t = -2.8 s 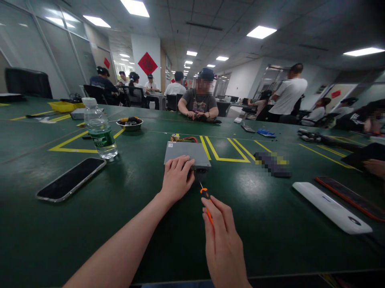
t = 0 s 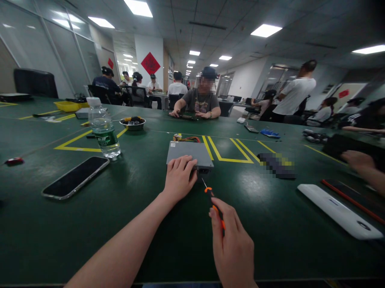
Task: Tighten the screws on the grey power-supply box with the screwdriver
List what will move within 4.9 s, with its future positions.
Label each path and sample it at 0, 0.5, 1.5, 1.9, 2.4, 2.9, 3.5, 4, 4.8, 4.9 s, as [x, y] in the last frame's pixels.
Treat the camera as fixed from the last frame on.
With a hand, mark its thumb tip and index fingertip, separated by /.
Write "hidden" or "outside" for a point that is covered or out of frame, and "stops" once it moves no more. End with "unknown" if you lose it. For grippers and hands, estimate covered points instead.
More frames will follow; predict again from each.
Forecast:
orange and black screwdriver: [211, 194] [212, 196] [210, 195] [225, 197] [226, 197] [227, 197] [224, 197] [224, 197] [222, 196] [225, 194]
right hand: [214, 214]/[210, 201] [215, 215]/[216, 202] [220, 215]/[217, 202] [237, 217]/[233, 205] [233, 215]/[232, 202] [237, 215]/[234, 203] [228, 217]/[228, 201] [225, 216]/[226, 203] [227, 215]/[226, 201] [229, 212]/[229, 199]

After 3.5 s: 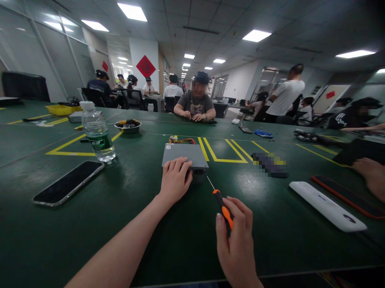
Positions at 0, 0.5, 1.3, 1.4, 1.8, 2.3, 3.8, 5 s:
orange and black screwdriver: [218, 197] [218, 197] [216, 196] [219, 194] [219, 193] [218, 193] [220, 195] [209, 194]
right hand: [222, 216]/[222, 201] [220, 215]/[220, 203] [221, 214]/[220, 200] [223, 211]/[223, 199] [226, 211]/[223, 197] [223, 212]/[223, 198] [225, 213]/[224, 198] [215, 210]/[213, 199]

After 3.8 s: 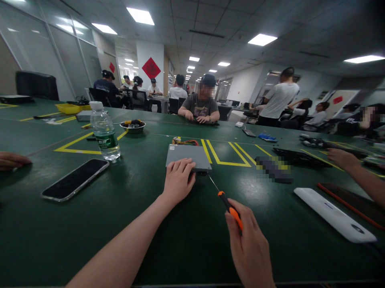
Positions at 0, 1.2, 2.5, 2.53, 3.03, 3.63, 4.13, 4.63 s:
orange and black screwdriver: [224, 198] [212, 197] [209, 195] [211, 195] [211, 202] [210, 222] [202, 226] [205, 225]
right hand: [228, 216]/[227, 201] [219, 213]/[217, 202] [213, 211]/[210, 200] [215, 210]/[212, 200] [213, 220]/[211, 207] [213, 244]/[211, 226] [199, 240]/[199, 230] [199, 233]/[205, 226]

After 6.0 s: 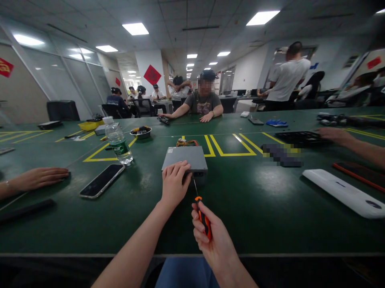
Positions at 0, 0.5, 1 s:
orange and black screwdriver: [199, 203] [212, 204] [211, 204]
right hand: [197, 200]/[194, 205] [212, 206]/[208, 209] [210, 205]/[209, 209]

